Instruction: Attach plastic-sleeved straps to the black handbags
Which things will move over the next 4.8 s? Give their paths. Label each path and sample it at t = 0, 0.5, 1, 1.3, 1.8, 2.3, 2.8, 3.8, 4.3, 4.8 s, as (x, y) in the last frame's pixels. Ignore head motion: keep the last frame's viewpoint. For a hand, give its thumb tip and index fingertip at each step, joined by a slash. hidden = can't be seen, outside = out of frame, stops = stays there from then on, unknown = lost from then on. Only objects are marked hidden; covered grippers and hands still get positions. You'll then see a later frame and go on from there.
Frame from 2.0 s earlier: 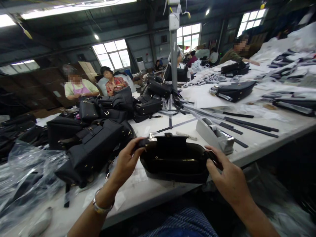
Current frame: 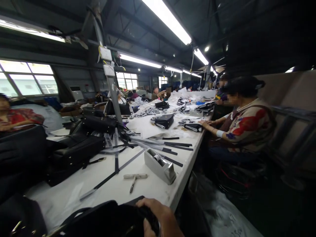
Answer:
black handbag with gold clasp: (109, 223) (108, 222) (108, 231) (107, 235) outside outside outside outside (95, 216) (95, 216)
plastic-sleeved black strap: (118, 170) (118, 170) (118, 170) (118, 170) (118, 170) (118, 170) (132, 158) (105, 193) outside outside
right hand: (148, 228)/(138, 209) (147, 219)/(140, 203) (140, 212)/(136, 205) (133, 210)/(132, 208) (133, 208)/(132, 192) (131, 214)/(128, 199) (127, 225)/(123, 207) (134, 194)/(124, 193) (148, 178)/(147, 177) (149, 195)/(146, 193)

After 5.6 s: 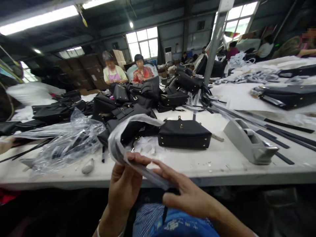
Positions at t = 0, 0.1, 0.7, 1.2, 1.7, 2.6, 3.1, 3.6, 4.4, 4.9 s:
black handbag with gold clasp: (184, 134) (184, 134) (184, 134) (184, 134) (184, 134) (184, 134) (184, 134) (184, 134) (186, 136) (183, 151)
plastic-sleeved black strap: (121, 148) (101, 154) (124, 193) (154, 188) (156, 192) (165, 181) (174, 179) (162, 174) (157, 150) (168, 157)
left hand: (131, 163)/(132, 158) (116, 162)/(110, 155) (143, 198)/(145, 214) (153, 185)/(145, 200) (156, 192)/(150, 204) (154, 187)/(161, 181) (164, 185)/(173, 177) (179, 151)/(179, 153) (184, 116)/(182, 121) (198, 135)/(195, 142)
right hand: (163, 194)/(154, 160) (156, 204)/(148, 188) (158, 195)/(162, 211) (179, 191)/(179, 197) (197, 182)/(198, 186) (210, 179)/(208, 181) (208, 175)/(206, 174) (206, 118)/(204, 122) (197, 121)/(199, 114) (202, 149)/(201, 140)

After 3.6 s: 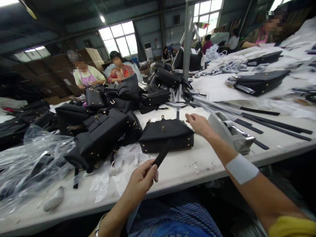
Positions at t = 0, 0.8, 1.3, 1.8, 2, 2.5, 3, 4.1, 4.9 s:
black handbag with gold clasp: (166, 135) (168, 139) (164, 161) (165, 164) (163, 165) (165, 167) (167, 168) (165, 165) (171, 158)
plastic-sleeved black strap: (138, 201) (135, 164) (141, 178) (138, 183) (135, 186) (138, 189) (143, 192) (148, 189) (186, 152)
left hand: (158, 165)/(160, 163) (162, 119)/(161, 125) (176, 142)/(174, 150) (175, 150)/(170, 156) (176, 150)/(165, 157) (184, 152)/(173, 160) (185, 152)/(176, 156) (184, 151)/(176, 158) (184, 162)/(186, 155)
right hand: (186, 117)/(186, 121) (178, 121)/(180, 113) (184, 156)/(182, 145) (184, 155)/(182, 147) (184, 156)/(184, 148) (182, 157)/(184, 149) (183, 157)/(184, 149) (184, 158)/(183, 148) (185, 156)/(184, 155)

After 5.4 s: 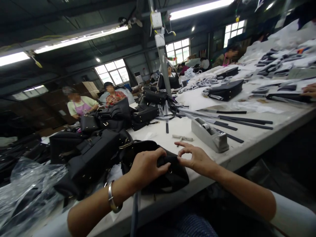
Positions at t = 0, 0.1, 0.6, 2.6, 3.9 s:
black handbag with gold clasp: (157, 171) (157, 170) (158, 170) (147, 165) (158, 175)
plastic-sleeved black strap: (136, 207) (136, 209) (138, 203) hidden (144, 216)
left hand: (168, 164)/(165, 158) (167, 165)/(164, 159) (167, 166)/(164, 160) (167, 170)/(163, 164) (166, 172)/(164, 167)
right hand: (179, 159)/(180, 161) (186, 159)/(187, 162) (194, 161)/(191, 155) (170, 172)/(172, 169) (173, 172)/(173, 170)

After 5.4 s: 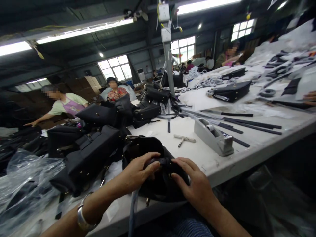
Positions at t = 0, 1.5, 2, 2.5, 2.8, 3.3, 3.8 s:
black handbag with gold clasp: (156, 172) (147, 168) (129, 205) (129, 205) (129, 205) (159, 173) (154, 177)
plastic-sleeved black strap: (133, 209) (168, 178) (165, 177) (138, 191) hidden (210, 179) (192, 167)
right hand: (174, 174)/(173, 162) (176, 175)/(170, 168) outside/(104, 233) (188, 177)/(196, 179) unknown

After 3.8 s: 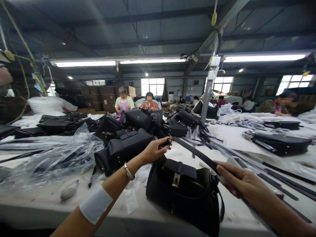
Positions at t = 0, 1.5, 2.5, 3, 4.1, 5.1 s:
black handbag with gold clasp: (183, 192) (181, 191) (181, 192) (180, 197) (183, 199) (186, 200)
plastic-sleeved black strap: (242, 194) (198, 186) (211, 192) (207, 194) (222, 174) (217, 184)
left hand: (170, 148)/(172, 138) (173, 145)/(176, 140) (160, 142)/(163, 137) (158, 143)/(162, 139) (192, 164)/(195, 155) (191, 167)/(190, 155)
right hand: (213, 169)/(208, 168) (177, 145)/(174, 147) (190, 162)/(191, 171) (184, 166)/(187, 177) (258, 130)/(254, 134) (206, 164)/(199, 159)

